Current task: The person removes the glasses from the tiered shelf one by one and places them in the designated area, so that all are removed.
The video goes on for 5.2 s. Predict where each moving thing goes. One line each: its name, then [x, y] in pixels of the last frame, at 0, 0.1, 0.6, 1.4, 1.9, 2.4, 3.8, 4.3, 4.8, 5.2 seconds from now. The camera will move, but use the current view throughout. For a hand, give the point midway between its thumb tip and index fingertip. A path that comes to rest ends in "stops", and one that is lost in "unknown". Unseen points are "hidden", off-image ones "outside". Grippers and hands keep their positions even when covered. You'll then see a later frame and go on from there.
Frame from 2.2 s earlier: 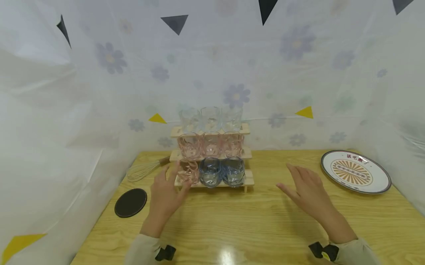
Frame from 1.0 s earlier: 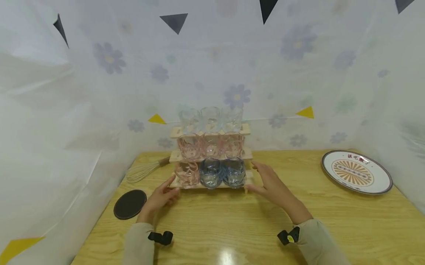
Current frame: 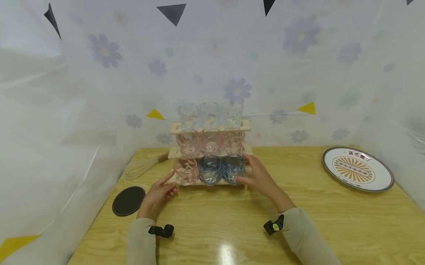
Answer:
blue glass: [233, 169] [233, 168] [234, 169] [235, 170] [252, 170] [267, 162] [258, 147] stops
right hand: [240, 166] [238, 165] [236, 163] [238, 164] [256, 164] [272, 155] [264, 141] [264, 142] [273, 145] [271, 153]

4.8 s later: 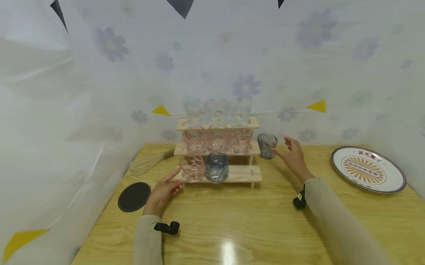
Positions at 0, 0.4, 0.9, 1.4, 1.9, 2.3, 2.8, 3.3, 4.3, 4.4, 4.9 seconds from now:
blue glass: [216, 168] [216, 168] [216, 168] [216, 168] [216, 168] [217, 168] [217, 168] [217, 168] [236, 176] [241, 177] [268, 175]
right hand: [280, 144] [279, 151] [262, 168] [240, 172] [227, 164] [220, 162] [221, 160] [221, 161] [241, 171] [245, 171] [274, 169]

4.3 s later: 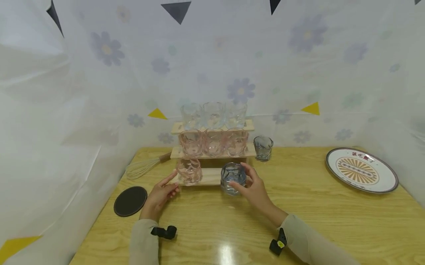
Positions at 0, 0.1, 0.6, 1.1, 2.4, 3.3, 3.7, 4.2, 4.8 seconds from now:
blue glass: [233, 178] [238, 179] [264, 177] [283, 164] [285, 146] stops
right hand: [237, 173] [242, 173] [269, 170] [290, 159] [291, 140] [289, 143] [289, 143] [289, 142] [298, 132]

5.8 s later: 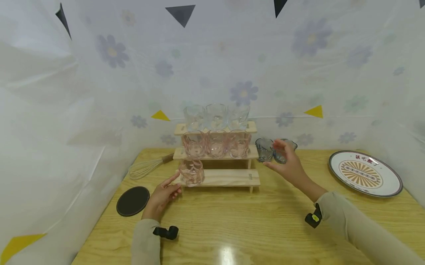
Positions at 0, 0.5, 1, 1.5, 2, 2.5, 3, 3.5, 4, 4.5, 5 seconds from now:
pink glass: [192, 172] [192, 172] [192, 172] [192, 170] [192, 170] [192, 170] [192, 169] [194, 172] [201, 177] [224, 183] [255, 180]
right hand: [271, 152] [237, 172] [209, 175] [197, 168] [194, 165] [193, 165] [193, 165] [195, 166] [204, 172] [227, 177] [260, 174]

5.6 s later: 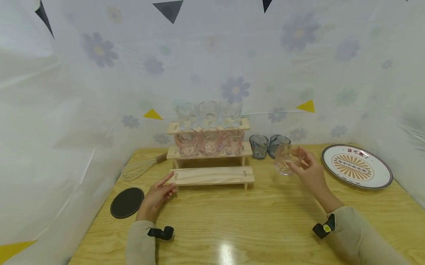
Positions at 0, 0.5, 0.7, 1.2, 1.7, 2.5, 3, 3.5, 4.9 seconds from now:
pink glass: [287, 160] [305, 150] [306, 147] [304, 146] [299, 147] stops
right hand: [294, 153] [311, 147] [312, 142] [311, 139] [307, 141] [307, 140] [309, 139] [300, 135] [239, 137]

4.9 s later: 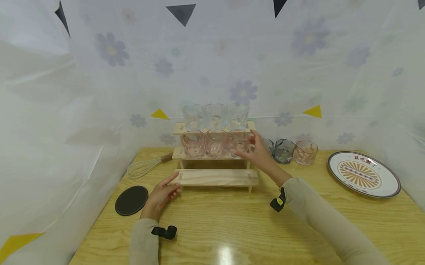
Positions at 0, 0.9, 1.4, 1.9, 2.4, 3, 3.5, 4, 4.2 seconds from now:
pink glass: [238, 144] [238, 144] [239, 144] [248, 149] [267, 152] [272, 160] [269, 165] stops
right hand: [245, 140] [240, 135] [240, 135] [250, 140] [272, 144] [276, 153] [272, 157] stops

